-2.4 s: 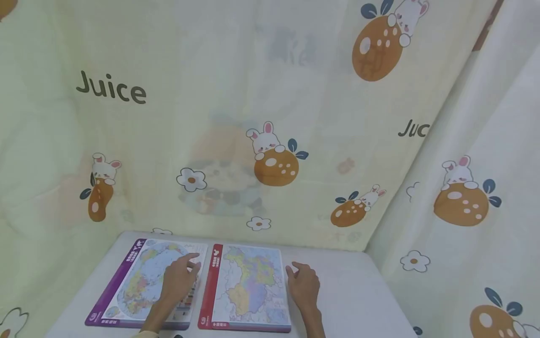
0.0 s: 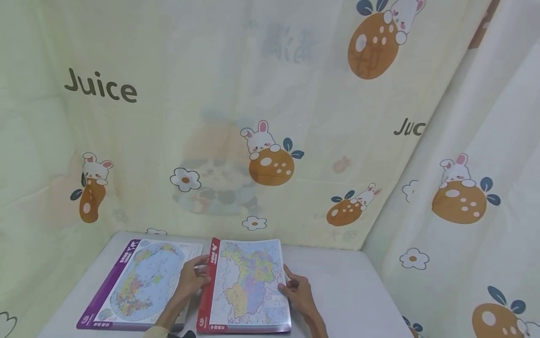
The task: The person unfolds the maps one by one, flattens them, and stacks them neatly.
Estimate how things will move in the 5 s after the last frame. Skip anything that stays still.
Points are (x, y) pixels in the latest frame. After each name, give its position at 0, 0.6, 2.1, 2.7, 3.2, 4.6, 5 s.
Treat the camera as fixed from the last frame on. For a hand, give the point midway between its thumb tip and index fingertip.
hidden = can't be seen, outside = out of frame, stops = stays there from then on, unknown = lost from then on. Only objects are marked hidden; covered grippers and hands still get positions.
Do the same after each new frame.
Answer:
left hand: (220, 263) (218, 263) (197, 255) (186, 254) (175, 250) (158, 251) (158, 255)
right hand: (290, 272) (290, 271) (310, 263) (320, 263) (333, 267) (356, 274) (356, 277)

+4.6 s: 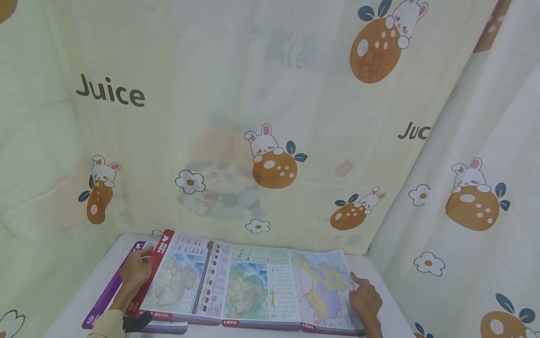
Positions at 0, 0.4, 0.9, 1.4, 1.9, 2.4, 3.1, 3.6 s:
purple-bordered folding world map: (116, 286) (116, 286) (116, 286) (116, 286) (140, 270) (136, 266) (139, 261) (132, 280)
left hand: (163, 251) (163, 255) (165, 258) (155, 253) (148, 250) (152, 247) (158, 245) (158, 253)
right hand: (360, 279) (360, 282) (359, 285) (341, 267) (243, 292) (238, 302) stops

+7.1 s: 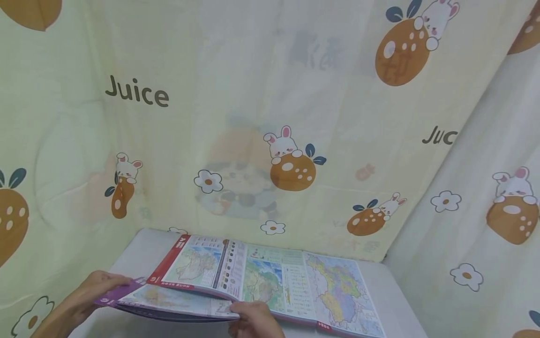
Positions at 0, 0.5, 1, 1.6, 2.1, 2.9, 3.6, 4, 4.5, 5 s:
purple-bordered folding world map: (173, 300) (170, 311) (181, 303) (219, 288) (232, 280) (238, 277) (238, 277) (238, 276) (244, 273) (250, 274)
right hand: (236, 305) (240, 313) (256, 303) (274, 288) (279, 283) (284, 280) (285, 281) (286, 281) (295, 279) (317, 280)

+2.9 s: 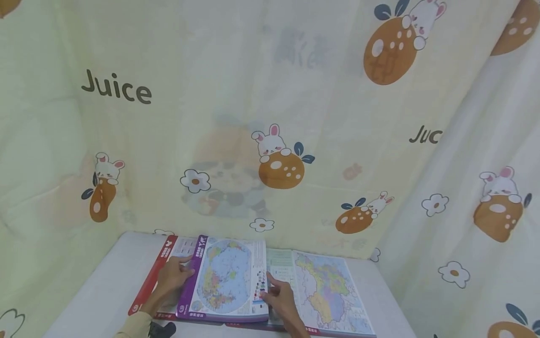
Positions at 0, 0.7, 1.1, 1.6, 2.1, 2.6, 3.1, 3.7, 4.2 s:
purple-bordered folding world map: (227, 277) (227, 276) (227, 276) (233, 273) (240, 274) (249, 274) (256, 276) (259, 281) (259, 282)
left hand: (203, 260) (203, 261) (203, 261) (202, 258) (192, 256) (177, 254) (168, 257) (165, 260) (165, 261)
right hand: (274, 278) (274, 279) (275, 279) (284, 277) (306, 278) (336, 281) (358, 285) (367, 290) (366, 292)

